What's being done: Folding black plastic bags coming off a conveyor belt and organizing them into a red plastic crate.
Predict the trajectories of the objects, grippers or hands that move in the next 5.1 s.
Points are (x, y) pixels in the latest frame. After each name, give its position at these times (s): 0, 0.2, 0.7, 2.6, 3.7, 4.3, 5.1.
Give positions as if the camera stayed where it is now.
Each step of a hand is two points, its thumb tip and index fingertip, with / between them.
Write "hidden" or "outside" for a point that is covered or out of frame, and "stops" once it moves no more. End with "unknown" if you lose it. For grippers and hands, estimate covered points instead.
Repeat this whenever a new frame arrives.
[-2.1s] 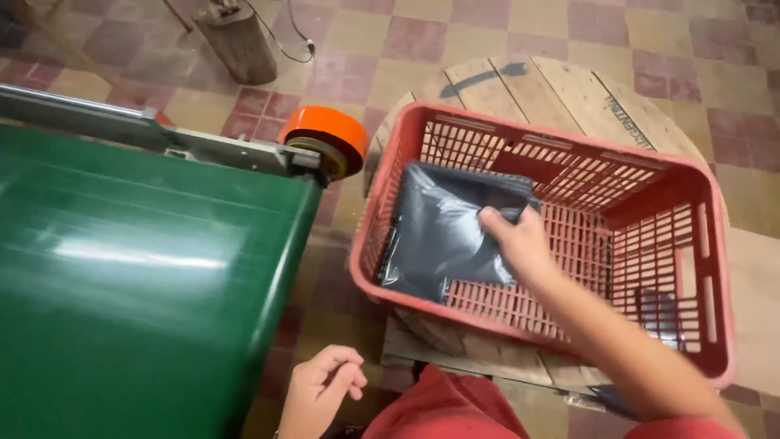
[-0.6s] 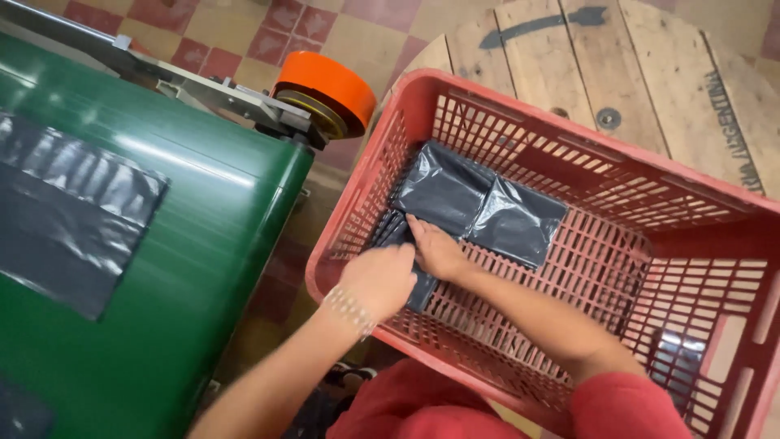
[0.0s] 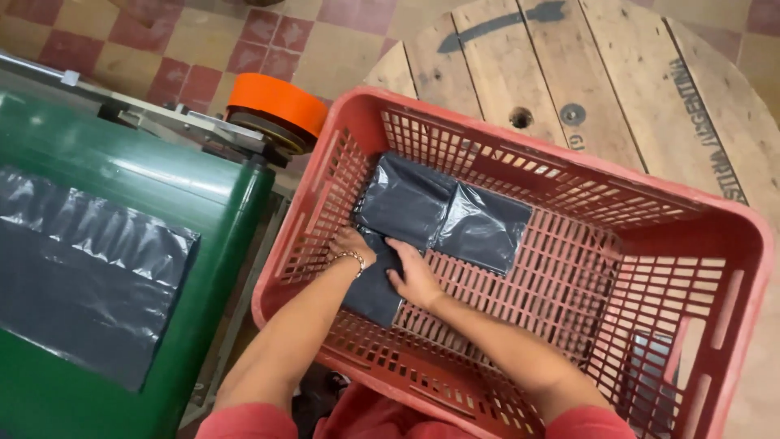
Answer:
folded black plastic bag bundle: (375, 280) (377, 281) (403, 305) hidden hidden hidden hidden
black plastic bag: outside outside outside outside outside outside (134, 398)
left hand: (340, 220)/(351, 230) (355, 231)/(358, 243) (414, 283)/(425, 253) outside outside outside outside
right hand: (390, 272)/(386, 238) (389, 277)/(385, 242) (407, 292)/(411, 276) unknown

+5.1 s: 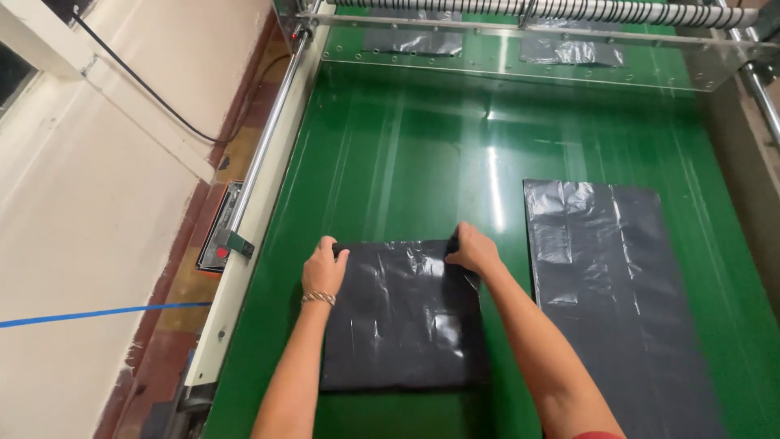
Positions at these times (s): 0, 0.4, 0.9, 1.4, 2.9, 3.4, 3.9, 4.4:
black plastic bag: (402, 315) (402, 342) (396, 354) (399, 349) (419, 376) (425, 371) (420, 369) (354, 358)
black plastic bag: (615, 305) (615, 305) (615, 305) (615, 305) (615, 305) (615, 305) (615, 305) (596, 313)
left hand: (348, 254)/(338, 247) (326, 286)/(368, 291) (340, 332)/(321, 312) (397, 361)/(377, 319) (380, 378)/(363, 381) (392, 361)/(384, 362) (393, 352)/(381, 355) (513, 437)/(514, 398)
right hand: (443, 261)/(458, 239) (449, 321)/(442, 308) (459, 380)/(455, 377) (395, 358)/(416, 312) (431, 401)/(426, 389) (436, 401)/(430, 399) (459, 399)/(454, 393) outside

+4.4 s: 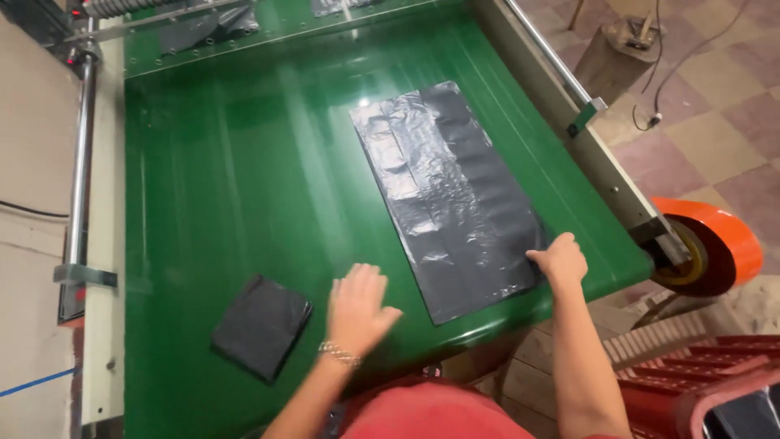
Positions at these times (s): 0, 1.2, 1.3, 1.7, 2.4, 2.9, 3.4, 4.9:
black plastic bag: (451, 198) (439, 233) (435, 229) (430, 222) (431, 221) (429, 242) (436, 241) (459, 256)
left hand: (394, 310)/(381, 280) (384, 217)/(380, 214) (370, 186)/(368, 187) (366, 181)/(361, 182) (364, 196)/(403, 203) (363, 228)/(368, 226) (446, 246)/(432, 216) (431, 241)/(415, 239)
right hand: (528, 254)/(561, 246) (508, 210)/(515, 197) (489, 177)/(497, 176) (462, 160)/(472, 147) (472, 168)/(469, 161) (499, 243)/(489, 236) (416, 235)/(422, 204) (489, 265)/(486, 261)

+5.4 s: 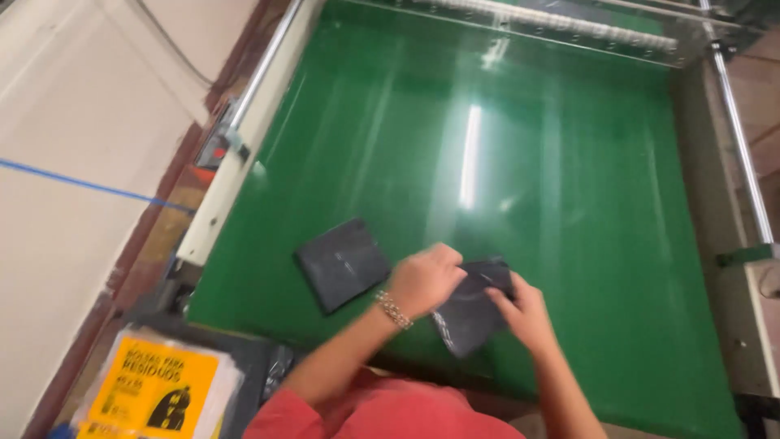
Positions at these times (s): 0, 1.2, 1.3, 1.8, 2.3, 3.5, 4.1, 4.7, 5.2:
black plastic bag: (342, 265) (387, 370) (428, 385) outside outside hidden hidden hidden hidden
black plastic bag: (472, 305) (396, 367) (438, 384) outside outside hidden hidden hidden hidden
black plastic bag: hidden (384, 75) (384, 75) (384, 75) (384, 75) (384, 75) (336, 215) (331, 213) (325, 234)
left hand: (459, 270)/(452, 261) (398, 339)/(399, 310) (429, 335)/(442, 312) outside outside (418, 403)/(416, 380) (370, 347)/(367, 308) (305, 311)/(317, 291) (277, 285)/(276, 276)
right hand: (488, 290)/(489, 274) (426, 357)/(431, 347) (462, 384)/(469, 375) outside outside outside (407, 284)/(406, 294) (387, 290)/(404, 277) (449, 314)/(428, 308)

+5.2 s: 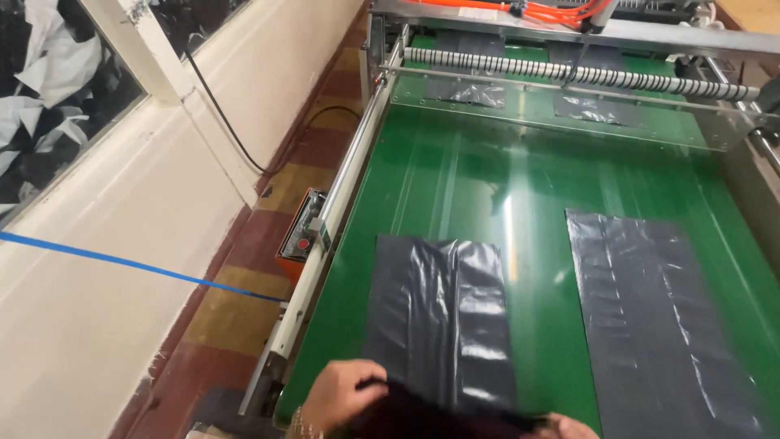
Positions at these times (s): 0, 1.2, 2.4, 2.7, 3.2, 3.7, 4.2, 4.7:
black plastic bag: (439, 335) (435, 306) (429, 335) (433, 337) (426, 335) (437, 362) (443, 352) (441, 360)
black plastic bag: (664, 335) (664, 335) (664, 335) (664, 335) (664, 335) (664, 335) (664, 335) (644, 345)
left hand: (387, 390)/(386, 380) (388, 246)/(381, 245) (365, 303)/(359, 298) (439, 341)/(436, 311) (389, 374)/(379, 328) (427, 403)/(417, 396) (424, 329)/(411, 332) (464, 338)/(447, 325)
right hand: (559, 419)/(528, 410) (482, 257)/(497, 240) (491, 363)/(486, 359) (438, 360)/(440, 325) (472, 344)/(497, 310) (420, 418)/(407, 402) (462, 369)/(459, 366) outside

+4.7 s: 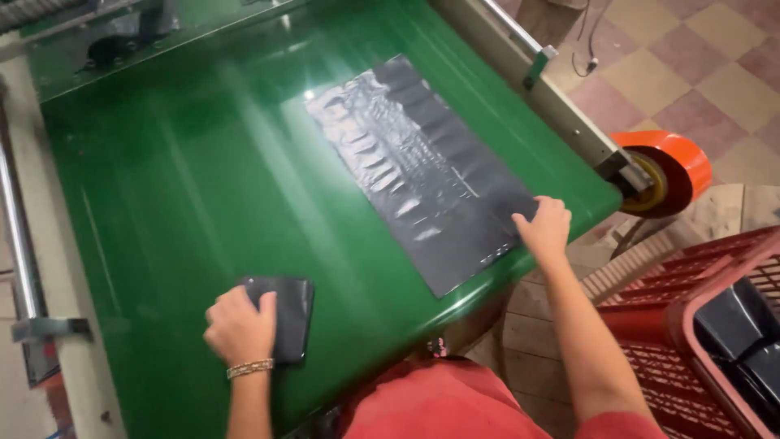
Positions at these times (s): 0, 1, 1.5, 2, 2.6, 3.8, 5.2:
black plastic bag: (420, 173) (419, 186) (404, 202) (402, 199) (398, 199) (413, 213) (423, 226)
left hand: (267, 295)/(242, 298) (433, 290)/(421, 292) (337, 168)/(339, 177) (337, 165)/(326, 171) (329, 173)/(363, 171) (398, 260)/(392, 257) (386, 241)/(375, 229)
right hand: (515, 214)/(538, 200) (544, 205)/(528, 196) (443, 130)/(444, 122) (415, 119)/(416, 107) (425, 129)/(420, 121) (416, 254)/(401, 225) (425, 221)/(435, 224)

